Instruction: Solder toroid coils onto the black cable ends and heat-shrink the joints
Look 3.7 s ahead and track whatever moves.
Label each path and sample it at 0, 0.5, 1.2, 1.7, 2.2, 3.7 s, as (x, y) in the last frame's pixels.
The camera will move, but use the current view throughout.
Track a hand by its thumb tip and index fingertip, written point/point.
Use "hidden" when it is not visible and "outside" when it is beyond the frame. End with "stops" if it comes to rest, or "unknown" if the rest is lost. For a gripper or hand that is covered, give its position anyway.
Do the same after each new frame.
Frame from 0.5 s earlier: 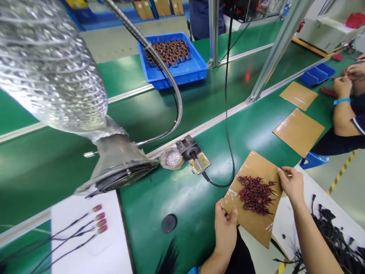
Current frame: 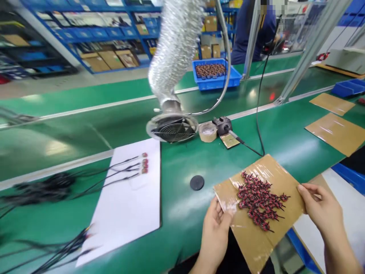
tape-covered cardboard sheet: (260, 207) (243, 194) (242, 187) (242, 191) stops
first handful of red toroid coils: (255, 190) (237, 176) (238, 174) (236, 167) (223, 161) (187, 151)
second handful of red toroid coils: (263, 212) (244, 193) (242, 192) (237, 190) (237, 190) (233, 188)
left hand: (234, 208)/(228, 191) (219, 193)/(206, 175) (244, 214)/(223, 172) (235, 165)/(231, 153) (217, 147)/(220, 147) (224, 196)/(232, 172)

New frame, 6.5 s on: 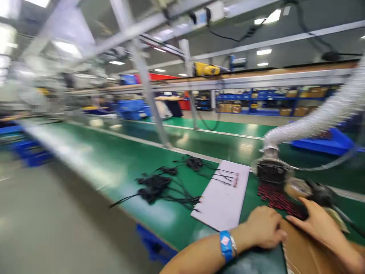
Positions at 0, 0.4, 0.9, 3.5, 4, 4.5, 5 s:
second handful of red toroid coils: (288, 205) (282, 205) (274, 201) hidden hidden hidden hidden
soldering iron: (341, 214) (341, 214) (341, 214) (341, 214) (352, 218) outside (307, 220)
black round disc: hidden hidden (273, 234) (280, 234) (277, 233) (274, 231) (274, 231)
thin silver solder wire: hidden (230, 152) (230, 152) hidden hidden (230, 158) (253, 163)
left hand: (290, 240)/(281, 226) (284, 234)/(281, 218) (275, 223)/(273, 209) (288, 261)/(288, 235) (293, 260)/(283, 236) (230, 192)/(232, 195) (258, 206)/(258, 206)
right hand: (292, 218)/(298, 205) (287, 207)/(290, 203) (279, 201)/(282, 198) unknown

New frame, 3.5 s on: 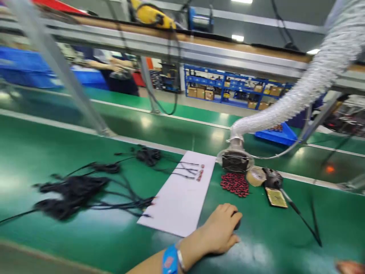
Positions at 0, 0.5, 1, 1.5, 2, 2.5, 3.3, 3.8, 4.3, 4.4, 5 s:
soldering iron: (288, 199) (293, 200) (298, 202) (259, 208) (248, 194) (246, 194) (244, 210) (252, 211) (241, 209) (241, 208) (247, 208)
black round disc: (237, 221) (234, 220) (231, 219) (231, 219) (231, 219) (231, 219) (229, 218) (233, 217) stops
single red toroid coil: hidden hidden hidden hidden hidden (240, 196) (231, 219) hidden hidden hidden (233, 218)
thin silver solder wire: hidden hidden (191, 150) (217, 156) (213, 149) (208, 150) stops
left hand: (241, 244)/(243, 220) (245, 241)/(239, 221) (191, 188)/(193, 191) (219, 197)/(219, 197) (220, 210)/(222, 211) (217, 193)/(218, 183) (222, 218)/(225, 221) (234, 214)/(226, 220) (228, 213)/(225, 219) stops

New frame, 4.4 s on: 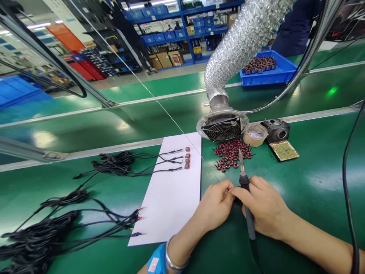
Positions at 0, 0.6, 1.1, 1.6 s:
soldering iron: (246, 196) (254, 193) (250, 196) (254, 194)
left hand: (235, 192)/(232, 200) (237, 192)/(233, 202) (243, 198)/(240, 208) (235, 203)/(235, 197)
right hand: (246, 198)/(233, 194) (254, 203)/(243, 195) (243, 200)/(235, 194) (251, 203)/(246, 195)

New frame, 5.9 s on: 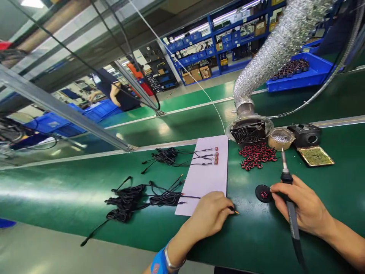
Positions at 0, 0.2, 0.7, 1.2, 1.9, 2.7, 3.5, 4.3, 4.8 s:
soldering iron: (290, 198) (291, 195) (294, 200) (286, 201) (276, 193) (282, 200) (275, 206) (277, 197) (302, 196)
bundled black cable: (168, 199) (170, 198) (183, 195) (182, 198) (178, 200) (181, 198) stops
right hand: (276, 193)/(270, 189) (279, 192)/(272, 189) (278, 201)/(275, 193) (271, 203)/(268, 196) (265, 197)/(254, 184) (265, 199)/(263, 197) (259, 209)/(256, 206) (269, 199)/(256, 191) (290, 198)/(282, 176)

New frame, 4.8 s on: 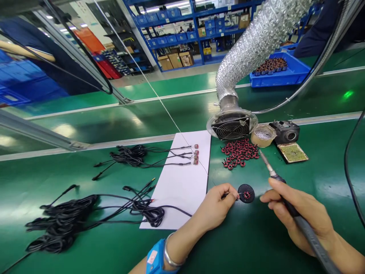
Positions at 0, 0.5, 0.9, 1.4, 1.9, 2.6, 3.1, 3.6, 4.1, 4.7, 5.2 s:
soldering iron: (289, 202) (294, 213) (262, 203) (252, 210) (281, 204) (285, 222) (281, 224) stops
right hand: (275, 202)/(269, 181) (274, 205)/(265, 196) (249, 197)/(238, 190) (249, 205)/(234, 196) (265, 195)/(254, 177) (270, 215)/(257, 206) (269, 221)/(255, 210) (274, 221)/(258, 214) (274, 221)/(260, 213) (271, 221)/(257, 211) (271, 219)/(257, 213)

